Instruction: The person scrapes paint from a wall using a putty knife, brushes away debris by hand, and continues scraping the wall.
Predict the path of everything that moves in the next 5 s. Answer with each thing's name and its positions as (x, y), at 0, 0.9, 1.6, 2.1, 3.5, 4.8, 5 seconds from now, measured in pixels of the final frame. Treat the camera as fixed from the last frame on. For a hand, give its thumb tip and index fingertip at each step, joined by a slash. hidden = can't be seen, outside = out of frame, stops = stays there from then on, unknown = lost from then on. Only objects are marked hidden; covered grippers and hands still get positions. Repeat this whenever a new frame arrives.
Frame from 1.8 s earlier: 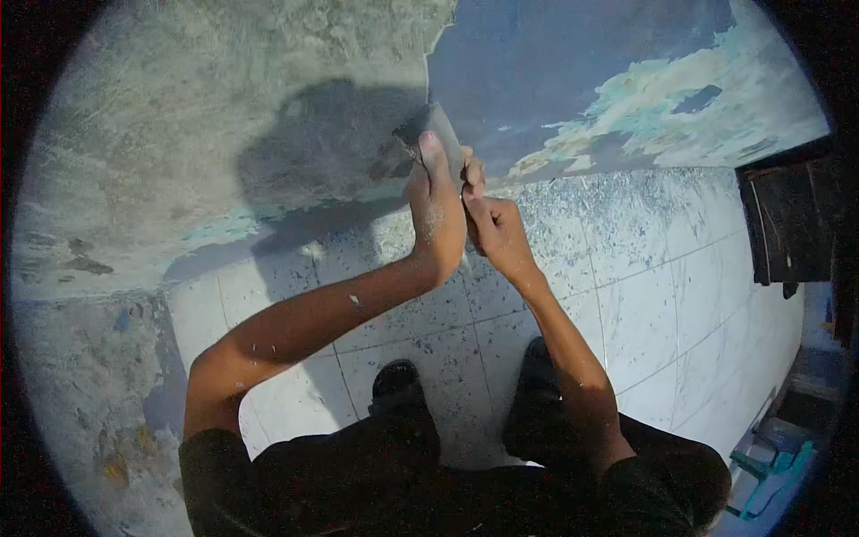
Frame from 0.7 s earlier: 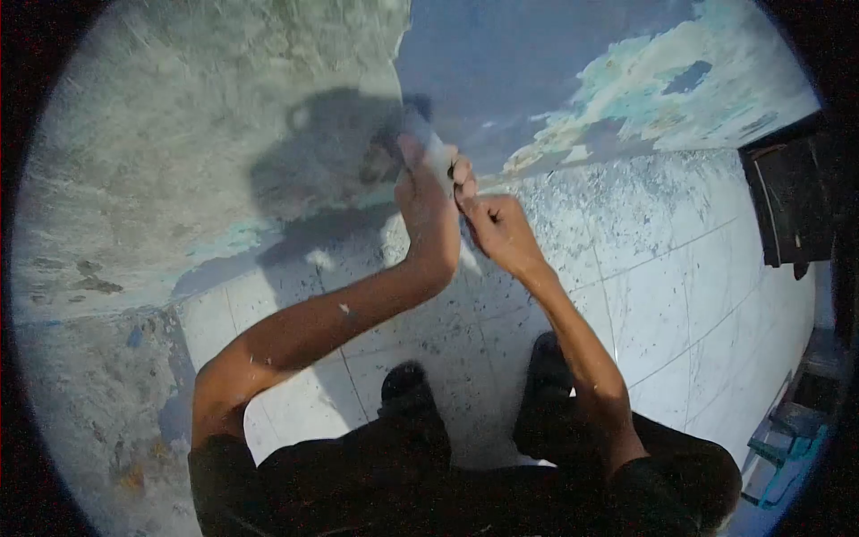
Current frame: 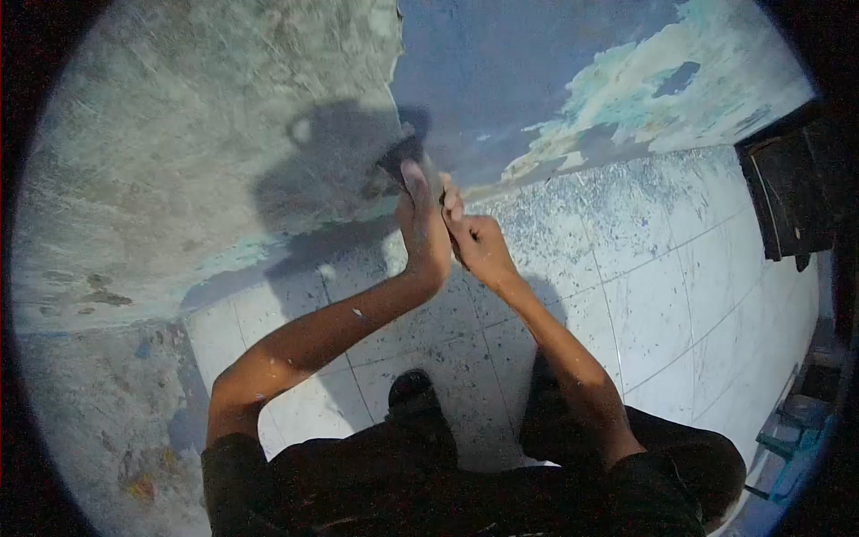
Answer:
metal putty knife with black handle: (427, 177) (408, 171) (401, 173) (405, 161) (410, 168) (411, 167) (405, 147)
left hand: (407, 166)/(444, 182) (389, 161)/(422, 180) (382, 169)/(420, 185) (386, 161)/(430, 174) (397, 169)/(428, 183) (396, 153)/(423, 184) (381, 143)/(413, 187)
right hand: (445, 212)/(463, 245) (423, 220)/(425, 258) (419, 221)/(427, 248) (428, 202)/(430, 237) (423, 221)/(433, 260) (428, 208)/(429, 243) (422, 204)/(427, 241)

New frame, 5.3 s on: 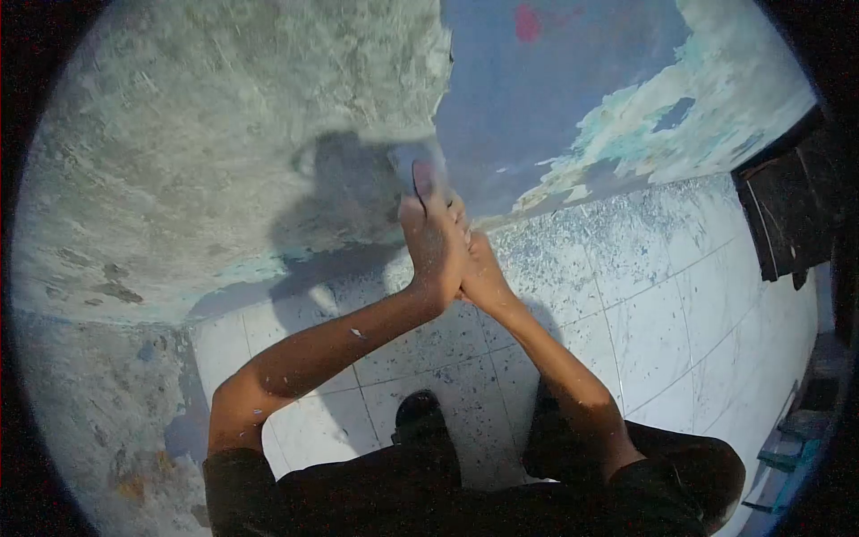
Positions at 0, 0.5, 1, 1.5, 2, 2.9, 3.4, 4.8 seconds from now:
metal putty knife with black handle: (432, 180) (423, 138) (427, 146) (419, 157) (418, 159) (432, 131) (417, 165) (442, 121)
left hand: (430, 175)/(450, 205) (436, 147)/(450, 175) (432, 137)/(451, 159) (415, 144)/(447, 155) (420, 154)/(446, 168) (445, 118)/(464, 139) (417, 158)/(444, 182) (451, 93)/(484, 124)
right hand: (449, 229)/(445, 269) (443, 198)/(444, 236) (442, 197)/(415, 221) (418, 222)/(403, 208) (433, 207)/(405, 197) (420, 199)/(405, 221) (421, 217)/(401, 239) (454, 176)/(464, 247)

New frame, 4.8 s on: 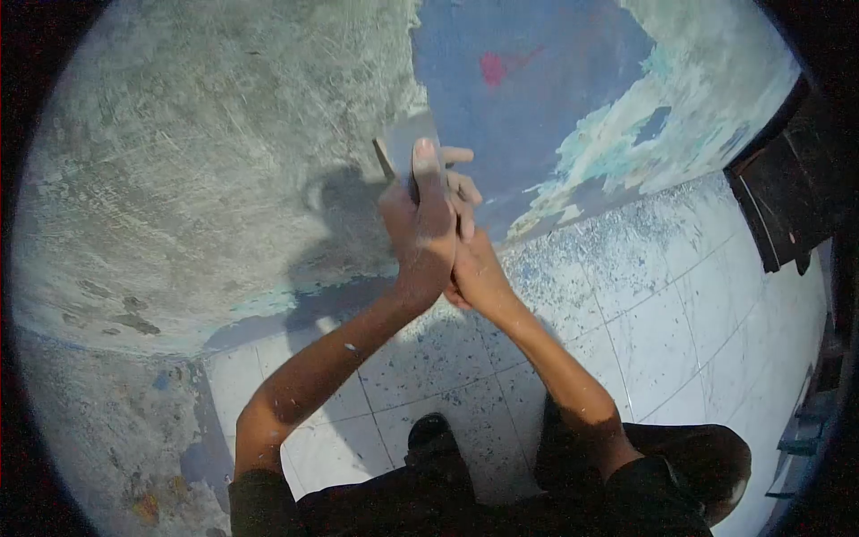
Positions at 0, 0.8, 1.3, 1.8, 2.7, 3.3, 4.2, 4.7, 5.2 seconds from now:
metal putty knife with black handle: (425, 166) (428, 147) (424, 137) (417, 85) (440, 38) (421, 126) (574, 144) (407, 48) outside
left hand: (428, 145)/(464, 165) (407, 124)/(469, 154) (410, 106)/(473, 143) (405, 35)/(481, 73) outside/(505, 32) (416, 87)/(471, 123) (496, 154)/(519, 94) (336, 44)/(462, 43) outside
right hand: (441, 214)/(455, 276) (464, 219)/(467, 267) (470, 199)/(476, 258) (471, 164)/(474, 240) (492, 127)/(479, 218) (459, 200)/(456, 261) (569, 176)/(519, 221) (439, 134)/(422, 197) (415, 28)/(426, 149)

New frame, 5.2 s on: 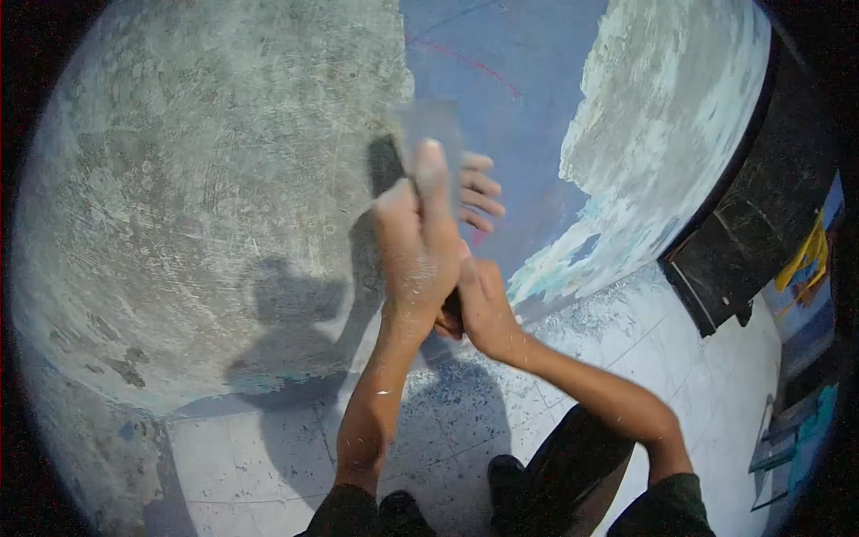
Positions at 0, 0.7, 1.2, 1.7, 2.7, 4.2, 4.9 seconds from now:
metal putty knife with black handle: (435, 181) (440, 204) (443, 209) (445, 193) (460, 203) (465, 191) (463, 191)
left hand: (424, 143)/(480, 167) (436, 173)/(475, 213) (439, 180)/(475, 229) (444, 160)/(486, 210) (455, 178)/(499, 225) (455, 167)/(507, 213) (460, 174)/(513, 214)
right hand: (462, 246)/(450, 304) (464, 269)/(455, 329) (464, 275)/(457, 333) (479, 257)/(472, 321) (500, 258)/(495, 326) (508, 243)/(514, 309) (512, 241)/(515, 308)

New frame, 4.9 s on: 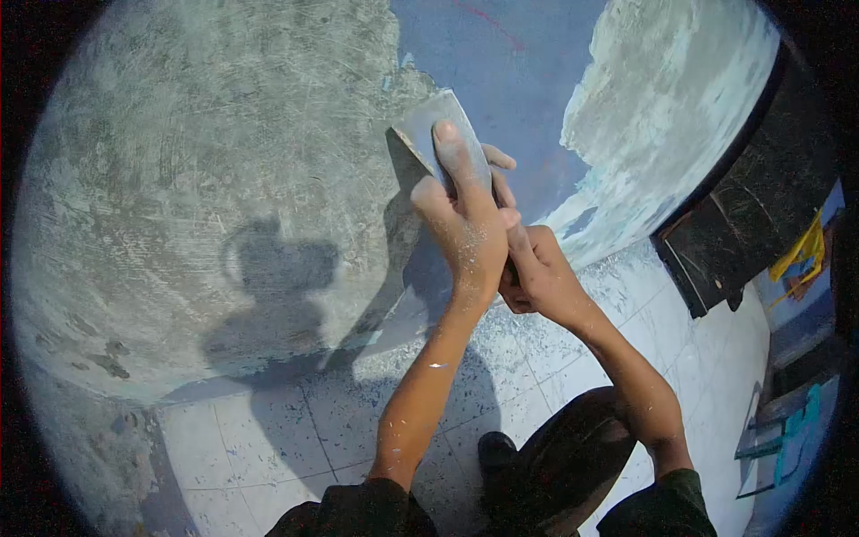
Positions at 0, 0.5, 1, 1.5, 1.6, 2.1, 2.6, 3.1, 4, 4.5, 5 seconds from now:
metal putty knife with black handle: (455, 154) (455, 150) (454, 154) (450, 151) (452, 160) (458, 152) (449, 164) (458, 161) (463, 113) (453, 147) (448, 150)
left hand: (453, 134)/(512, 181) (443, 125)/(506, 176) (444, 133)/(502, 179) (439, 121)/(506, 167) (442, 128)/(504, 174) (451, 128)/(507, 170) (444, 140)/(496, 186) (453, 129)/(507, 182) (464, 76)/(517, 135) (450, 107)/(502, 169) (458, 114)/(501, 172)
right hand: (510, 212)/(512, 287) (517, 203)/(524, 273) (511, 202)/(522, 275) (510, 215)/(520, 281) (509, 232)/(510, 286) (515, 226)/(517, 287) (508, 233)/(510, 294) (518, 229)/(520, 290) (525, 197)/(526, 274) (507, 222)/(509, 292) (504, 231)/(505, 298)

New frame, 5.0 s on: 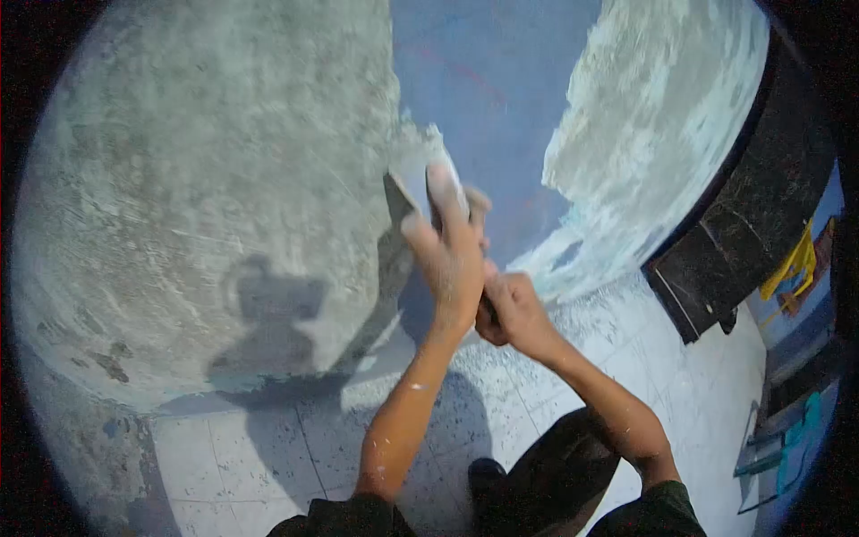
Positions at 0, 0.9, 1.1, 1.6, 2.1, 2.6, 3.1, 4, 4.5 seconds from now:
metal putty knife with black handle: (438, 192) (442, 206) (438, 180) (421, 166) (416, 196) (401, 183) (391, 178) (399, 185) (398, 159)
left hand: (446, 163)/(483, 211) (443, 168)/(483, 209) (437, 153)/(476, 189) (428, 140)/(457, 168) (423, 158)/(456, 189) (412, 146)/(452, 197) (400, 148)/(448, 191) (417, 142)/(454, 181) (416, 122)/(459, 169)
right hand: (485, 261)/(487, 322) (498, 261)/(505, 323) (495, 243)/(501, 310) (485, 234)/(496, 306) (471, 264)/(481, 328) (458, 266)/(454, 333) (463, 254)/(472, 319) (475, 248)/(485, 319) (484, 228)/(488, 305)

